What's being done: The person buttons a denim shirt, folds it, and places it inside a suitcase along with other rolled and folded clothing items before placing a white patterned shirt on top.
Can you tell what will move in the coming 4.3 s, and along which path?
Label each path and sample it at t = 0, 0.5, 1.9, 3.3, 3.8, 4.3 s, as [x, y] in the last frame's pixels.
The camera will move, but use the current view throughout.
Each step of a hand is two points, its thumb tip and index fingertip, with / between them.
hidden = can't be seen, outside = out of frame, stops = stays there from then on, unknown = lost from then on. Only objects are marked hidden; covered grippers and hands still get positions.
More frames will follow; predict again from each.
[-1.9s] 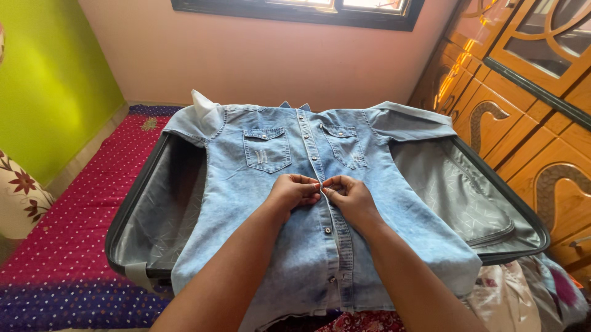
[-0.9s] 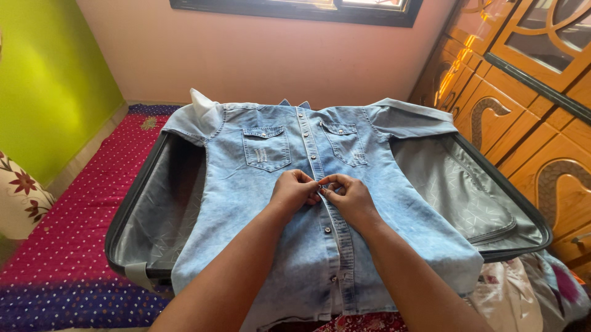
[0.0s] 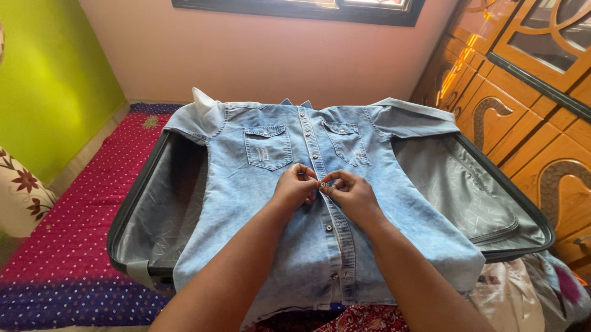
light blue denim shirt: [316, 168] [315, 166] [318, 172] [320, 180] stops
left hand: [318, 181]/[313, 175] [324, 187]/[316, 176] [323, 232]/[321, 227] [332, 218]/[330, 219] [326, 217]/[326, 217] [328, 214]/[327, 216]
right hand: [321, 188]/[324, 182] [327, 186]/[328, 186] [336, 184]/[321, 177] [344, 217]/[338, 215] [348, 220]/[338, 218] [346, 221]/[336, 220]

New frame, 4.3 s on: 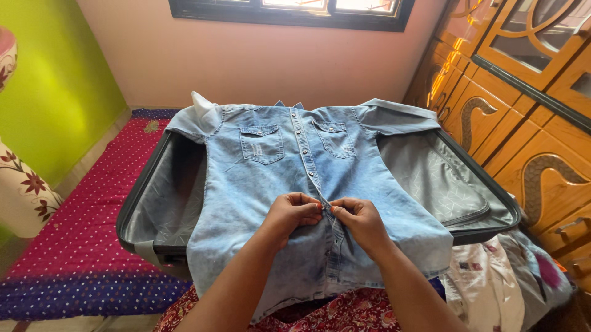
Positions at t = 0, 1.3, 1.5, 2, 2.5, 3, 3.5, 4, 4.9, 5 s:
light blue denim shirt: [311, 172] [311, 174] [311, 175] [311, 175] [308, 180] [311, 183] stops
left hand: [318, 203]/[317, 205] [318, 204]/[314, 206] [317, 205]/[313, 207] [319, 209]/[312, 198] [319, 217]/[312, 207] [318, 242]/[311, 235] [330, 249]/[329, 236] [336, 266]/[339, 253] [324, 256]/[319, 254] [325, 258]/[320, 255]
right hand: [334, 208]/[326, 208] [323, 215]/[324, 207] [323, 216]/[320, 205] [328, 210]/[324, 205] [325, 215]/[325, 213] [333, 214]/[328, 211] [346, 247]/[340, 223] [346, 263]/[340, 239] [352, 269]/[345, 254] [351, 268]/[344, 255]

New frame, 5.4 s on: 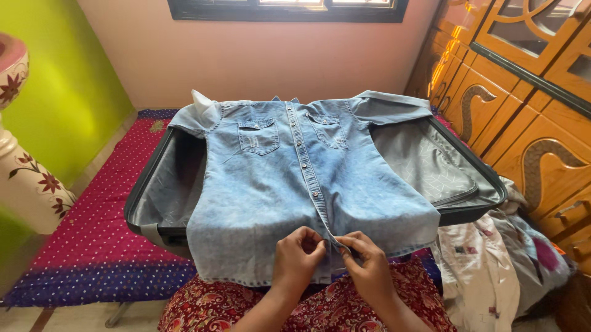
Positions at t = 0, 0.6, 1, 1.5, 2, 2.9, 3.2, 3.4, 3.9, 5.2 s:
light blue denim shirt: [305, 167] [303, 166] [304, 167] [306, 168] [305, 168] [306, 168] [305, 168] [304, 168] [304, 167] [305, 181]
left hand: [323, 242]/[319, 243] [323, 242]/[322, 241] [326, 242]/[324, 243] [322, 241]/[324, 242] [320, 241]/[319, 243] [322, 242]/[321, 244] [323, 243]/[320, 241] [324, 243]/[318, 238] [321, 254]/[317, 244] [177, 199]/[181, 191]
right hand: [341, 250]/[333, 237] [339, 254]/[331, 240] [343, 248]/[332, 241] [331, 247]/[328, 241] [330, 250]/[328, 239] [329, 251]/[329, 240] [328, 251]/[330, 241] [331, 250]/[332, 241] [334, 252]/[329, 240] [414, 191]/[408, 185]

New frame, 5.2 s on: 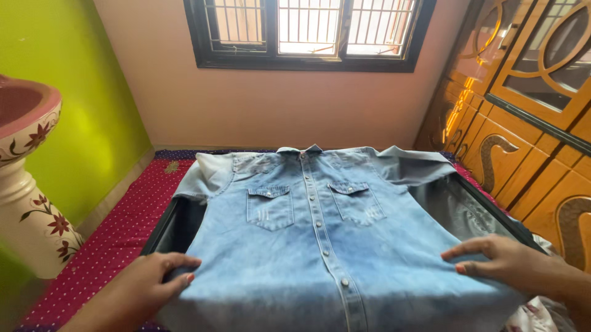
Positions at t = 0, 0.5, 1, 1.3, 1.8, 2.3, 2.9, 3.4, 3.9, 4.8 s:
light blue denim shirt: [326, 247] [322, 270] [322, 270] [325, 271] [323, 256] [320, 216] [313, 107] [315, 168] [314, 202] [305, 231]
left hand: [191, 280]/[194, 266] [163, 315]/[172, 303] [232, 190]/[231, 188] [235, 197]/[235, 191] [207, 166]/[199, 159] [188, 107]/[193, 115] [178, 72]/[178, 75] [140, 192]/[129, 201] [135, 274]/[124, 275] [142, 312]/[147, 303]
right hand: [455, 272]/[445, 261] [456, 295]/[452, 293] [378, 193]/[376, 188] [378, 202]/[378, 184] [422, 163]/[430, 162] [437, 104]/[430, 117] [455, 75]/[451, 76] [501, 179]/[476, 177] [505, 248]/[496, 258] [512, 253]/[510, 256]

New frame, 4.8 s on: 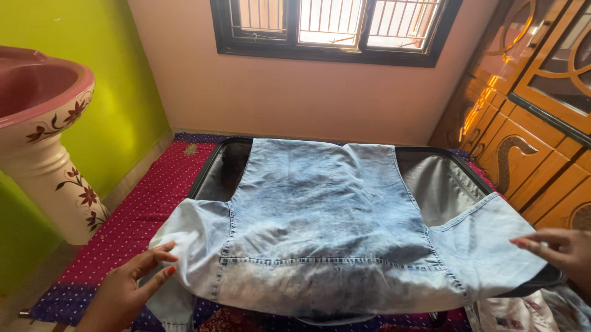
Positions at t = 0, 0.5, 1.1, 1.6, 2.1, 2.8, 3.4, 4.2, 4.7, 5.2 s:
light blue denim shirt: [325, 210] [325, 210] [310, 206] [311, 210] [310, 204] [343, 208] [344, 215] [346, 213] [345, 214] [339, 213]
left hand: [170, 270]/[173, 263] [131, 274]/[163, 271] [81, 215]/[74, 206] [125, 224]/[164, 226] [98, 165]/[105, 160] [335, 273]/[333, 226] [256, 283]/[267, 253] [260, 298]/[277, 264] [285, 240]/[283, 214] [292, 251]/[288, 224]
right hand: [523, 245]/[521, 248] [314, 193]/[313, 183] [311, 217]/[309, 202] [313, 217]/[311, 204] [312, 214]/[310, 203] [318, 212]/[313, 198] [315, 212]/[313, 197] [313, 212]/[313, 195] [316, 213]/[317, 195] [322, 216]/[325, 197]

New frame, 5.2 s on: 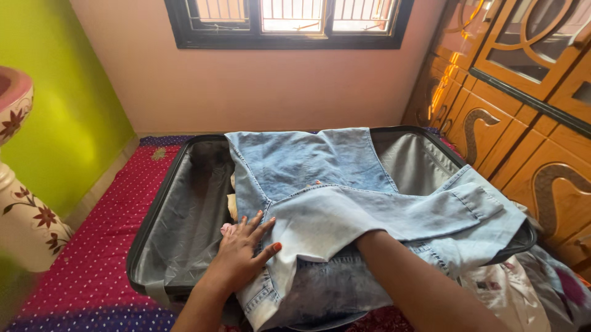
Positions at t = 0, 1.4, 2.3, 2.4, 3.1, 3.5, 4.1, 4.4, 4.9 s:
light blue denim shirt: [323, 203] [333, 209] [335, 211] [336, 210] [334, 211] [337, 213] [333, 209] stops
left hand: [279, 247]/[272, 220] [263, 309]/[272, 281] [291, 315]/[298, 298] [291, 316]/[299, 300] [302, 302]/[306, 290] [296, 298]/[300, 286] [230, 228]/[231, 211] [251, 144]/[249, 139] [274, 110]/[264, 116]
right hand: [306, 208]/[307, 189] [495, 175]/[498, 170] [522, 205]/[523, 195] [527, 204]/[528, 194] [540, 194]/[541, 194] [475, 159]/[486, 148] [300, 195]/[297, 178] [301, 197]/[294, 175] [309, 192]/[299, 177]

